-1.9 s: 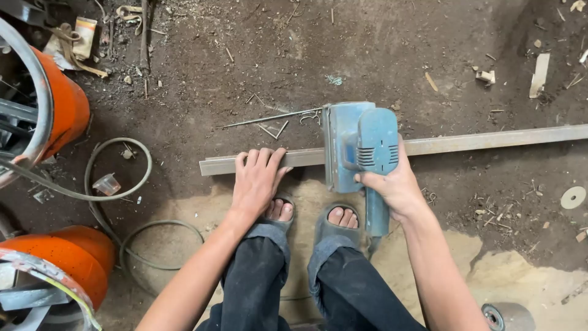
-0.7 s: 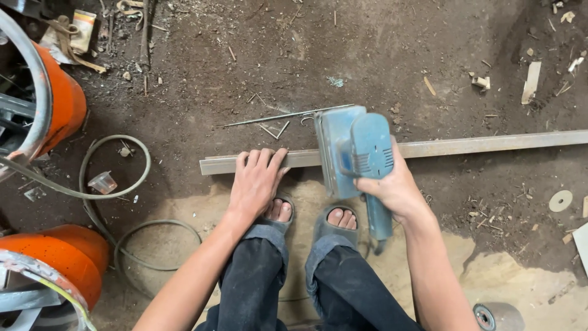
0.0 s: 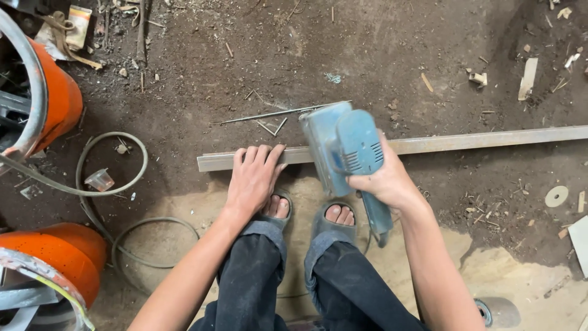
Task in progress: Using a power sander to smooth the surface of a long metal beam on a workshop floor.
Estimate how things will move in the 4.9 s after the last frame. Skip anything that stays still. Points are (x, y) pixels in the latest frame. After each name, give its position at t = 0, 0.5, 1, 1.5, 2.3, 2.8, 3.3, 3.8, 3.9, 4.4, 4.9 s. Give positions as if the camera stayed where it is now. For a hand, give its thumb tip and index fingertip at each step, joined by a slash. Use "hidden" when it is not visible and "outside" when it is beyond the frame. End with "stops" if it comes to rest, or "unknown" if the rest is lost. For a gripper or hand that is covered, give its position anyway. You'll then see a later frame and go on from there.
blue power sander: (345, 152) (354, 150) (360, 146) (352, 151) (348, 152) (354, 148) (356, 144) (340, 152) (340, 149) (344, 140) (334, 149)
left hand: (283, 166)/(281, 147) (283, 166)/(281, 147) (284, 165)/(281, 148) (284, 166)/(282, 148) (283, 166)/(282, 148) (284, 166)/(281, 148) (284, 166)/(279, 146) (280, 162)/(277, 144) (276, 159)/(277, 143) (268, 159)/(275, 143) (268, 159)/(274, 145)
right hand: (350, 179)/(359, 140) (350, 173)/(366, 138) (354, 164)/(373, 135) (352, 175)/(367, 140) (350, 176)/(363, 139) (349, 166)/(369, 135) (349, 160)/(369, 131) (339, 175)/(352, 135) (337, 171)/(352, 134) (336, 157)/(355, 130) (332, 170)/(346, 134)

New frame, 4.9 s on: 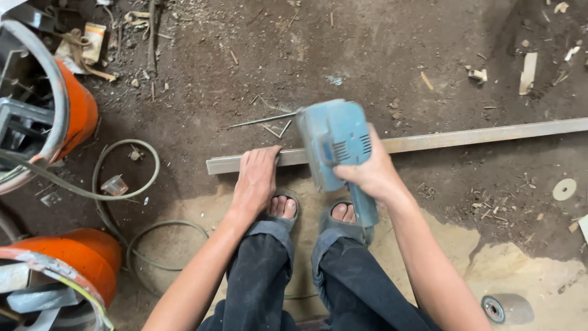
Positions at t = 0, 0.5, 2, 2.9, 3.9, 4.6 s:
blue power sander: (337, 149) (327, 153) (355, 140) (326, 148) (410, 146) (375, 127)
left hand: (273, 161)/(279, 147) (278, 161)/(282, 148) (280, 160)/(281, 148) (240, 157)/(246, 140) (243, 156)/(237, 158) (274, 169)/(261, 152)
right hand: (336, 169)/(348, 133) (329, 179)/(337, 140) (350, 152)/(367, 126) (324, 168)/(335, 133) (397, 165)/(419, 155) (363, 164)/(382, 146)

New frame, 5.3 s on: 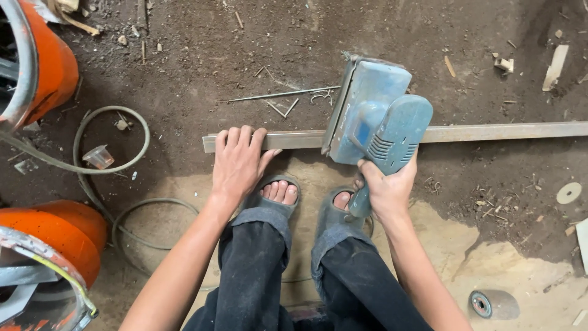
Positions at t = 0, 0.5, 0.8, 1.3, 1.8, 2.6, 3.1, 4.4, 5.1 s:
blue power sander: (378, 120) (376, 118) (371, 117) (366, 120) (384, 129) (428, 138) (422, 134) (429, 125) (423, 116)
right hand: (363, 161)/(385, 142) (352, 166)/(377, 144) (356, 161)/(377, 145) (349, 163)/(372, 148) (374, 156)/(395, 141) (404, 154)/(447, 142) (392, 156)/(442, 140) (394, 154)/(450, 135) (388, 151)/(443, 127)

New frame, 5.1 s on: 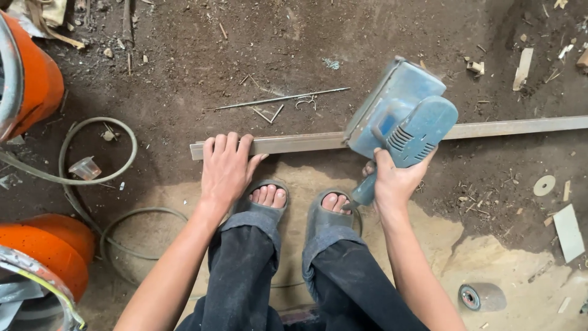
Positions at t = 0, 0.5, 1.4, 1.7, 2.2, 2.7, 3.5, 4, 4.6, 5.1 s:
blue power sander: (401, 118) (395, 115) (384, 119) (382, 118) (380, 120) (380, 119) (390, 118) (400, 121) (396, 117) (379, 117)
right hand: (370, 152)/(419, 127) (365, 151)/(406, 127) (357, 160)/(390, 138) (353, 162)/(383, 141) (350, 165)/(379, 143) (361, 161)/(390, 139) (368, 159)/(402, 135) (371, 159)/(406, 138) (377, 156)/(412, 137) (369, 157)/(402, 140)

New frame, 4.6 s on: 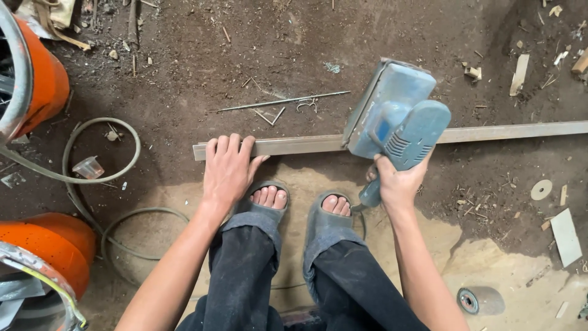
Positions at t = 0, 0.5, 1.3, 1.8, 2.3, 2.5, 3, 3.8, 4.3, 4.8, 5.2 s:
blue power sander: (396, 120) (378, 120) (393, 119) (367, 128) (420, 146) (428, 147) (408, 139) (348, 130) (317, 121) (342, 121) (359, 120)
right hand: (377, 158)/(411, 139) (369, 159)/(402, 142) (375, 158)/(406, 134) (373, 156)/(385, 134) (413, 169)/(422, 155) (415, 171)/(421, 157) (401, 160)/(403, 150) (341, 149)/(352, 134) (315, 140)/(327, 121) (335, 140)/(349, 124) (349, 134)/(362, 122)

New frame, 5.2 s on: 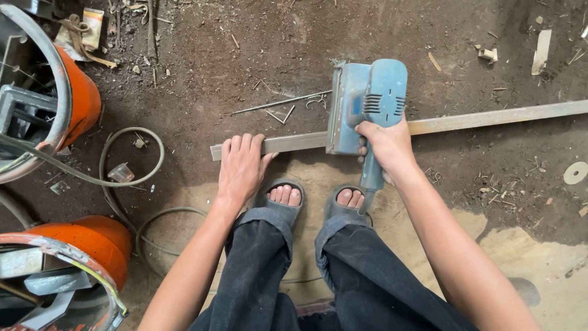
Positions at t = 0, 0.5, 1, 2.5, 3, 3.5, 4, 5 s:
blue power sander: (367, 112) (354, 116) (348, 106) (350, 105) (353, 104) (362, 94) (377, 102) (380, 105)
right hand: (357, 126)/(371, 113) (336, 127)/(355, 121) (335, 122)/(357, 101) (340, 130)/(363, 97) (345, 134)/(368, 99) (354, 129)/(372, 100) (369, 133)/(384, 113) (370, 133)/(385, 115)

